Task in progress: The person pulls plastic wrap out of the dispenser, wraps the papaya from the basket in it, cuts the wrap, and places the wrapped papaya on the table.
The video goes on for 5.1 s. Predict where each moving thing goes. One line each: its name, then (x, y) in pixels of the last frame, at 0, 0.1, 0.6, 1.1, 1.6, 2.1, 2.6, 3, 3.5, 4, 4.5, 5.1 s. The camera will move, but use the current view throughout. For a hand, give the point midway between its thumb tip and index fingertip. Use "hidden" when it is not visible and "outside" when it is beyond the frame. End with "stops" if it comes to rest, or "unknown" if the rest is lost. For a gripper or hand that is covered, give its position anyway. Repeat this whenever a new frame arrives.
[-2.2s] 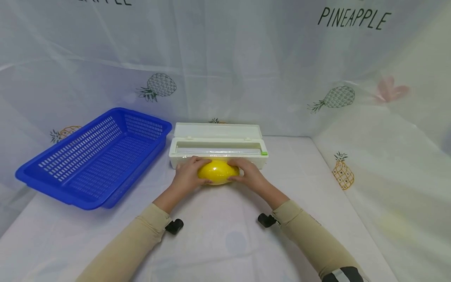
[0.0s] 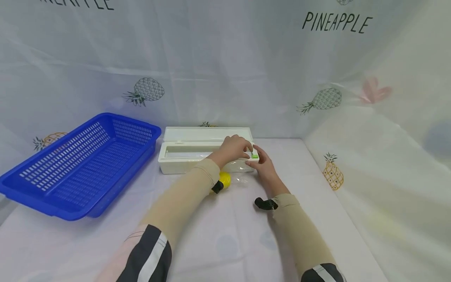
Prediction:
green slide cutter: (255, 157) (255, 157) (255, 157) (250, 156) (235, 157) (217, 157) (209, 157) (195, 158) (181, 158) (166, 159) (162, 159) hidden
left hand: (253, 156) (254, 157) (257, 159) (251, 159) (237, 160) (219, 160) (209, 160) (194, 161) (180, 161) (164, 160) (162, 162) (185, 172)

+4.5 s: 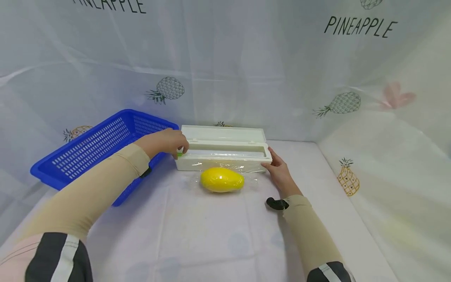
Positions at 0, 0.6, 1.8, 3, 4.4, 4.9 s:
left hand: (179, 158) (201, 168) (207, 158) (208, 159) (216, 176) (219, 181)
right hand: (268, 156) (267, 156) (275, 153) (244, 163) (236, 178) (235, 178)

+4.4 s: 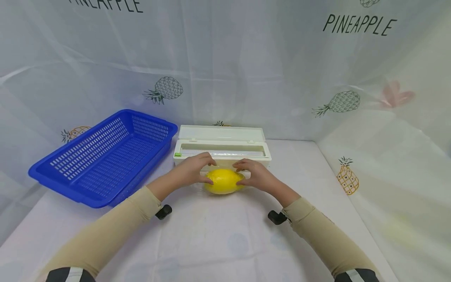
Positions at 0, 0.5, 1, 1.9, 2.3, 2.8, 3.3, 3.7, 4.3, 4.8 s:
yellow papaya: (223, 181) (224, 181) (225, 186) (221, 180) (222, 181) (221, 183) (222, 188) (225, 188) (228, 189) (228, 188)
clear plastic wrap sheet: (223, 177) (224, 180) (225, 185) (221, 180) (222, 181) (221, 184) (218, 193) (223, 197) (229, 198) (230, 198)
left hand: (215, 176) (219, 181) (214, 180) (209, 172) (214, 177) (212, 182) (214, 184) (225, 182) (233, 185) (232, 183)
right hand: (235, 178) (234, 178) (233, 185) (231, 177) (232, 178) (224, 182) (231, 186) (235, 184) (242, 188) (244, 206)

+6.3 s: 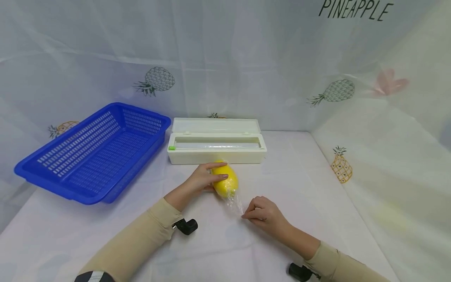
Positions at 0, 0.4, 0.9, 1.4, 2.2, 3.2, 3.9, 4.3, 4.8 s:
left hand: (228, 173) (228, 173) (228, 173) (228, 172) (231, 178) (235, 183) (235, 182) (235, 193) (229, 186)
right hand: (245, 219) (243, 212) (241, 202) (240, 213) (238, 204) (238, 208) (239, 191) (239, 192) (237, 186)

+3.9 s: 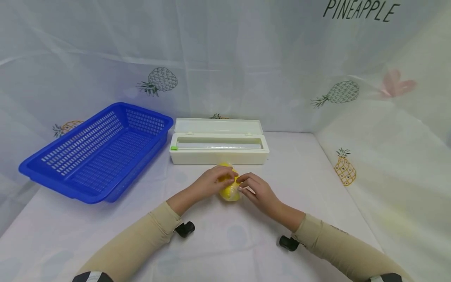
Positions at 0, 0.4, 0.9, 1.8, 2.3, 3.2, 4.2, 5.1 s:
clear plastic wrap sheet: (230, 187) (230, 188) (230, 187) (226, 186) (223, 185) (221, 184) (229, 190) (226, 191)
left hand: (236, 183) (236, 195) (231, 187) (223, 184) (220, 178) (216, 170) (216, 171) (221, 171)
right hand: (240, 192) (240, 194) (239, 188) (233, 180) (222, 173) (220, 180) (223, 178) (225, 172)

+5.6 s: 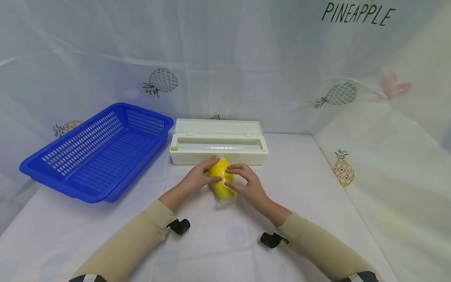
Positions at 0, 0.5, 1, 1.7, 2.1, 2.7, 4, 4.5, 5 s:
right hand: (225, 180) (219, 208) (228, 218) (233, 223) (231, 224) (245, 216) (234, 192) (233, 185) (233, 183)

